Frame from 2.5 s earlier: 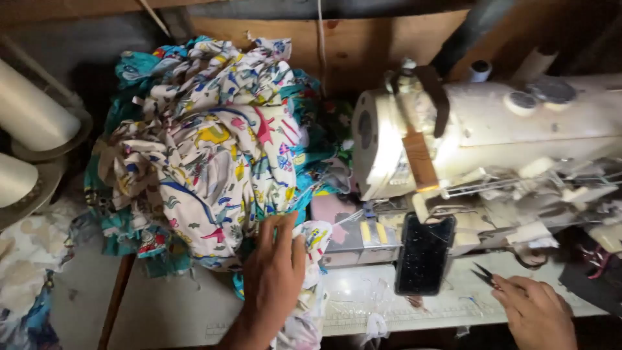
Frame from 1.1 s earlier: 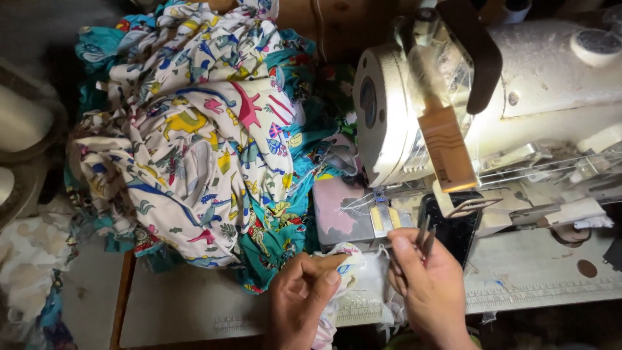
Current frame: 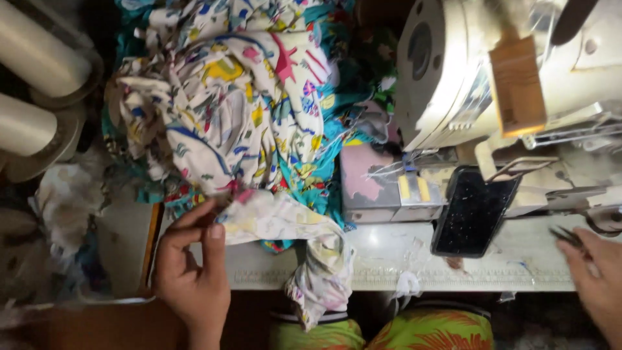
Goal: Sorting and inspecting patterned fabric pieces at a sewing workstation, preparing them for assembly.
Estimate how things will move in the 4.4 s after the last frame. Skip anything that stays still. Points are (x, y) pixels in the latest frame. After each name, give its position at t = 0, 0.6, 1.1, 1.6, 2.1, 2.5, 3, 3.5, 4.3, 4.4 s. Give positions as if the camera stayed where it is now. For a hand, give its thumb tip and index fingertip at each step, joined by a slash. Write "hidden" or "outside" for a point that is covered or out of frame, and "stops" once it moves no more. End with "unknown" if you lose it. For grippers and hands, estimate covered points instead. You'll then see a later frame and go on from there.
red thread snips: (570, 240) (601, 238) stops
white dinosaur-print fabric piece: (301, 243) outside hidden hidden hidden hidden hidden hidden hidden hidden
white dinosaur-print fabric piece: (204, 146) (204, 146) (204, 146) outside outside (393, 323) (405, 343) (400, 327) (345, 232) (364, 223)
left hand: (219, 229)/(215, 235) outside (167, 131)/(151, 77) unknown

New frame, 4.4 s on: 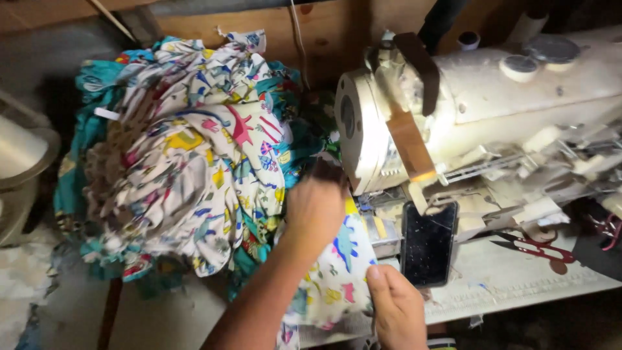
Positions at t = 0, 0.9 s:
white dinosaur-print fabric piece: (332, 267) (345, 270)
left hand: (340, 189)/(330, 199) (355, 188)/(356, 155)
right hand: (373, 271)/(370, 295) (386, 297)/(376, 316)

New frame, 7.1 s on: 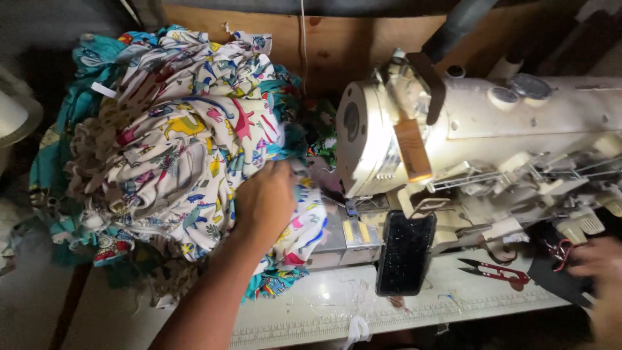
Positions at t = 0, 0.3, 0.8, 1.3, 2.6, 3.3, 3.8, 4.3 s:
red thread snips: (498, 273) (485, 270) (357, 247) (332, 230) (363, 291) (360, 293) (357, 294) (455, 275)
white dinosaur-print fabric piece: (292, 233) (291, 248) (290, 266) (289, 265) (242, 297) (238, 301) (241, 310) (255, 304)
left hand: (291, 183)/(288, 182) (277, 226)/(272, 215) (304, 236)/(296, 251) (302, 240)/(294, 256) (325, 280)/(327, 281) (312, 282)/(311, 285) (331, 298)/(332, 301) outside
right hand: (573, 272)/(550, 280) (487, 283)/(483, 267) (359, 256)/(364, 228) (330, 239)/(338, 222) (355, 302)/(364, 277) (351, 292)/(349, 301) (350, 296)/(352, 280) (462, 282)/(460, 276)

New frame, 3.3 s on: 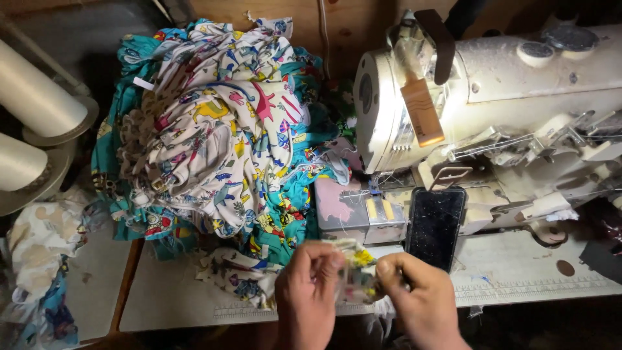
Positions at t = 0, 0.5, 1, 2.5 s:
red thread snips: (387, 269) (384, 270) (495, 259) hidden
white dinosaur-print fabric piece: (272, 274) (274, 281) (289, 281) (316, 322)
left hand: (338, 255)/(338, 259) (355, 270)/(358, 274) (382, 335)/(377, 343) outside/(238, 318)
right hand: (379, 269)/(377, 278) (377, 271)/(379, 256) (503, 266)/(501, 261) outside

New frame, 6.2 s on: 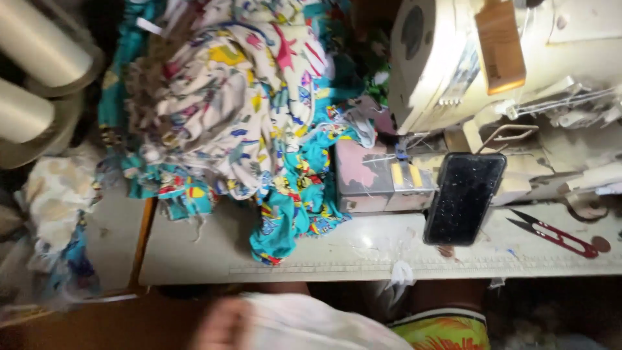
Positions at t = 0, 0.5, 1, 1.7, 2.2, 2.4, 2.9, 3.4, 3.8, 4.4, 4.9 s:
red thread snips: (556, 234) (556, 234) (556, 234) (542, 235) (561, 236) (569, 236) (589, 237) stops
white dinosaur-print fabric piece: (311, 326) (286, 249) (264, 250) (271, 252) (266, 253) (258, 254) (269, 253) (252, 256) (259, 256) (257, 260) (256, 262)
left hand: (268, 308)/(270, 309) (182, 199)/(157, 189) (403, 256)/(394, 263) (399, 247)/(399, 252) (403, 255)/(403, 259) (379, 257)/(379, 263) (363, 302)/(360, 306) (349, 301)/(356, 289) (357, 316)/(363, 319) (355, 309)/(362, 310) (414, 302)/(417, 300)

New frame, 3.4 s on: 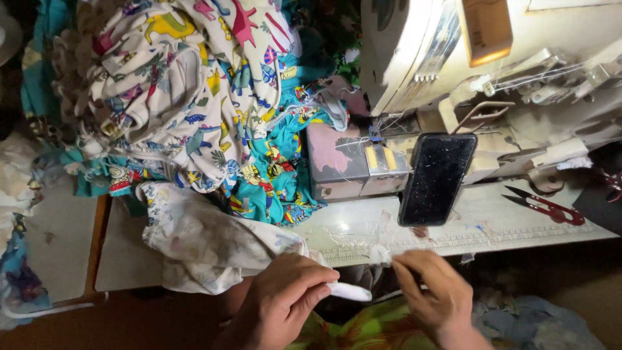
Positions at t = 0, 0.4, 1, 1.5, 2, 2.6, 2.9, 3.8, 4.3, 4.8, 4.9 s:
white dinosaur-print fabric piece: (224, 248) (230, 249) (229, 253) (228, 254) (240, 247) (240, 256) (241, 261) (236, 260) (329, 204) (342, 176) (341, 177)
left hand: (328, 287)/(335, 274) (337, 302)/(343, 303) (334, 294)/(341, 294) (393, 283)/(396, 281) (340, 262)/(339, 264) (345, 313)/(343, 296) (339, 304)/(338, 298) (313, 316)/(311, 305) (342, 134)/(329, 148) (354, 116)/(354, 106) (355, 114)/(360, 100)
right hand: (393, 265)/(394, 257) (373, 275)/(377, 273) (386, 275)/(391, 281) (385, 289)/(376, 276) (386, 257)/(379, 271) (379, 293)/(367, 283) (384, 324)/(374, 312) (370, 308)/(364, 288) (364, 202)/(361, 233) (383, 187)/(373, 220) (384, 189)/(370, 216)

